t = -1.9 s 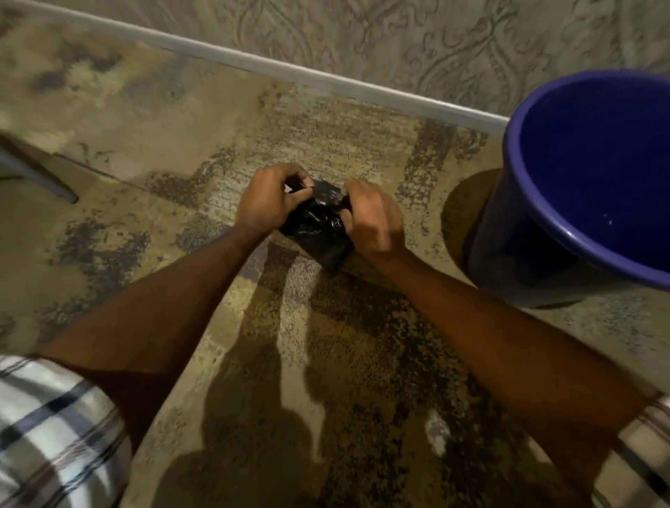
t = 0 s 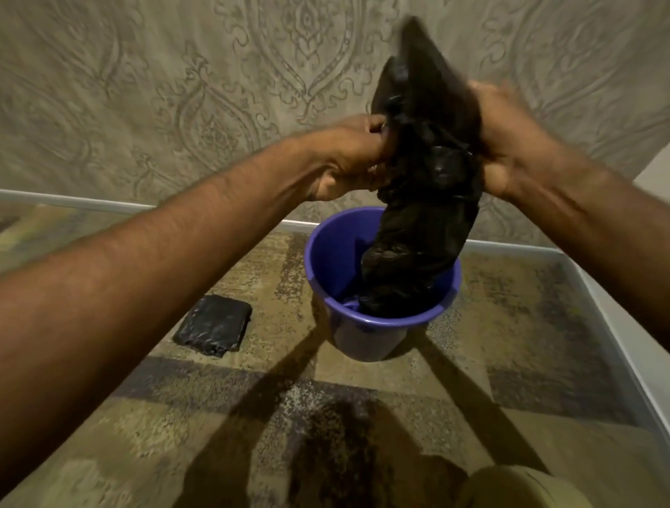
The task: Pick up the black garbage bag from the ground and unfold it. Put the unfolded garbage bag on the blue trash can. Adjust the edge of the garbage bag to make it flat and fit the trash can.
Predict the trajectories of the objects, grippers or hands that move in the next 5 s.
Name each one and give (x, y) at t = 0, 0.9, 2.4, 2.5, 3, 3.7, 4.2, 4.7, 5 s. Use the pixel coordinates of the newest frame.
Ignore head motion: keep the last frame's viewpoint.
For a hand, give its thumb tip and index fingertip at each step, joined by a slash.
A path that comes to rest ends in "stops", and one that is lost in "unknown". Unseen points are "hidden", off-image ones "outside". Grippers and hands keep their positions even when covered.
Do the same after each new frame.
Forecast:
black garbage bag: (424, 173) (420, 211) (381, 262) (381, 267) (381, 268) (384, 270) (381, 276) (387, 278) (380, 274)
left hand: (401, 149)/(412, 146) (326, 227)/(312, 142) (330, 208)/(322, 207) (331, 210)/(320, 223) (294, 224)/(313, 254) (327, 313)/(324, 286) (322, 336)/(315, 312) (336, 272)/(341, 259) (324, 255)/(316, 229)
right hand: (423, 112)/(399, 97) (542, 180)/(552, 172) (440, 209)/(451, 214) (438, 226)/(442, 226) (464, 254)/(451, 265) (423, 330)/(456, 299) (420, 351)/(435, 326) (471, 304)/(466, 285) (457, 286)/(419, 288)

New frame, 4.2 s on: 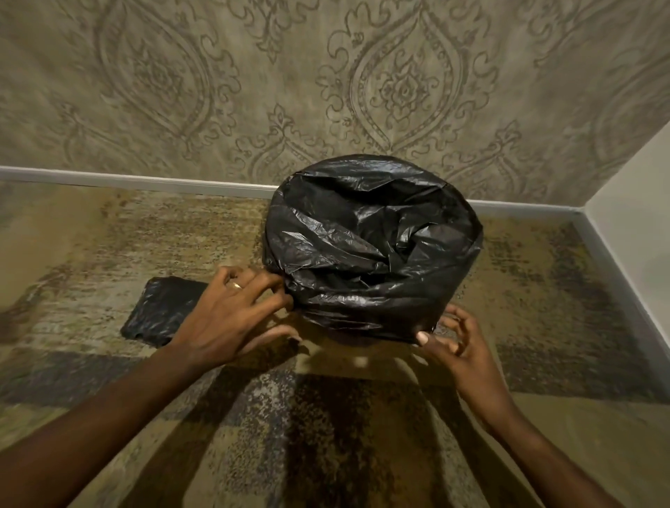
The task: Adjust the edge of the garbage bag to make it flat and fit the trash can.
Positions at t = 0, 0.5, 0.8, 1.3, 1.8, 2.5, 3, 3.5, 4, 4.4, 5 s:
black garbage bag: (373, 243) (380, 244) (371, 240) (364, 241) (378, 242) (364, 280) (355, 275) stops
left hand: (296, 326)/(285, 294) (308, 237)/(316, 222) (295, 218)/(283, 184) (302, 207)/(287, 188) (286, 233)/(289, 207) (281, 263)/(259, 272) (302, 213)/(293, 178) (294, 172)/(286, 209) (241, 148)/(253, 172) (280, 192)/(286, 213) (242, 208)/(280, 228)
right hand: (424, 336)/(442, 303) (492, 274)/(484, 250) (477, 251)/(421, 256) (390, 232)/(378, 220) (333, 293)/(325, 291) (311, 284)/(311, 282) (390, 222)/(395, 185) (395, 183)/(395, 214) (340, 206)/(347, 186) (337, 210)/(343, 191) (414, 211)/(407, 216)

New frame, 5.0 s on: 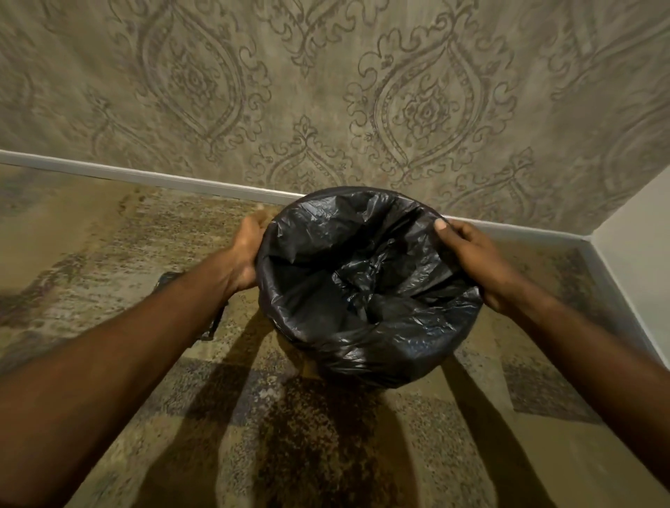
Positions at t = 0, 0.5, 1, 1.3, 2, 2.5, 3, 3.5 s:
black garbage bag: (370, 284) (366, 281) (365, 283) (365, 281) (530, 191) outside outside (644, 201)
blue plastic trash can: (358, 356) (358, 356) (354, 354) (354, 352) (489, 279) (622, 244) (602, 252) (590, 256)
left hand: (270, 209)/(306, 229) (280, 251)/(282, 235) (274, 260)/(283, 231) (267, 266)/(290, 249) (426, 184)/(433, 174) (593, 152)/(586, 144) (578, 178)/(584, 171) (573, 185)/(579, 178)
right hand: (435, 223)/(427, 228) (445, 280)/(448, 268) (424, 333)/(454, 287) (429, 330)/(451, 290) (628, 232)/(632, 197) outside outside outside

